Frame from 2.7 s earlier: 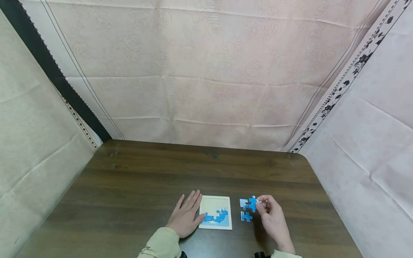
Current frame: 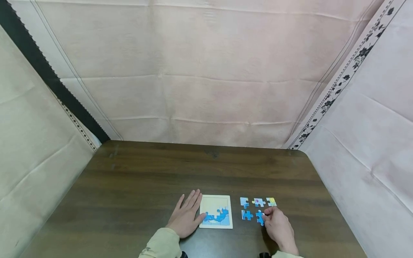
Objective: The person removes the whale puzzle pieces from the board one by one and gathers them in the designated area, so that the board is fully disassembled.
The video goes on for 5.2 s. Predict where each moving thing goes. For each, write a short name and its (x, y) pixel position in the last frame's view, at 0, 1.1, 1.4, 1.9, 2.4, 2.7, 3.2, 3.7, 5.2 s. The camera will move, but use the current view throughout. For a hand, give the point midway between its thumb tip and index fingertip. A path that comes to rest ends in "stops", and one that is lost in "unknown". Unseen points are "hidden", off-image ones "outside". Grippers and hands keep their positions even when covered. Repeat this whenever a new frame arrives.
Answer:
right hand: (263, 216) (262, 214) (258, 210) (226, 210) (221, 213) stops

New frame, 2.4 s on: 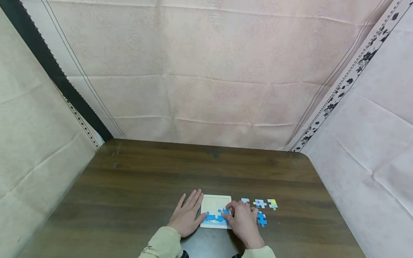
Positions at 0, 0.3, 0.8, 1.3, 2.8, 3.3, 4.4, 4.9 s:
pale and blue whale-tail puzzle piece: (225, 211) (225, 211) (225, 211) (224, 210) (225, 210) (224, 209) (254, 205) (271, 209)
right hand: (222, 213) (223, 212) (223, 212) (223, 212) (223, 211) (221, 209) (254, 202) (274, 207)

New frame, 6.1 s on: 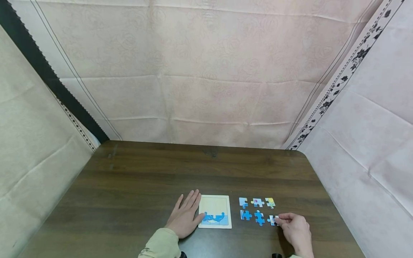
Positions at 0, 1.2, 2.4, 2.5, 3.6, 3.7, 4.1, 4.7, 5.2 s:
right hand: (275, 218) (274, 218) (269, 211) (266, 210) (206, 218) stops

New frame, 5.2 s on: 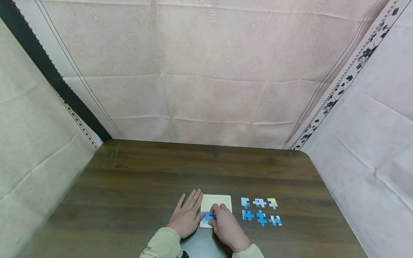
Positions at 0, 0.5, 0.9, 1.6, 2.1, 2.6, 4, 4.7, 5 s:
right hand: (208, 219) (208, 219) (208, 219) (208, 219) (208, 219) (208, 219) (211, 216) (212, 212) (215, 211)

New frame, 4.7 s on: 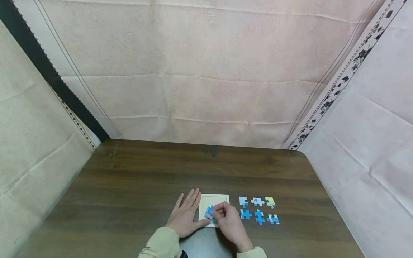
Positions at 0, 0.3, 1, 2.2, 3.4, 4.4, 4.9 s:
blue corner puzzle piece: (210, 213) (212, 213) (240, 217) (247, 231) stops
right hand: (211, 211) (213, 210) (241, 215) (248, 229) stops

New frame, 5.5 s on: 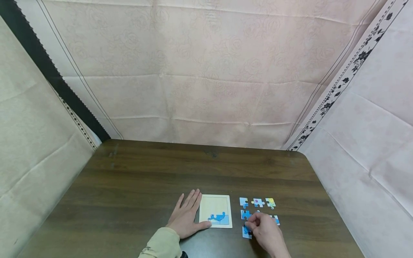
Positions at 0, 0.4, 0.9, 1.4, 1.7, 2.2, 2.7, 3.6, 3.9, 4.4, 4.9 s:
right hand: (246, 225) (235, 221) (219, 218) (212, 219) stops

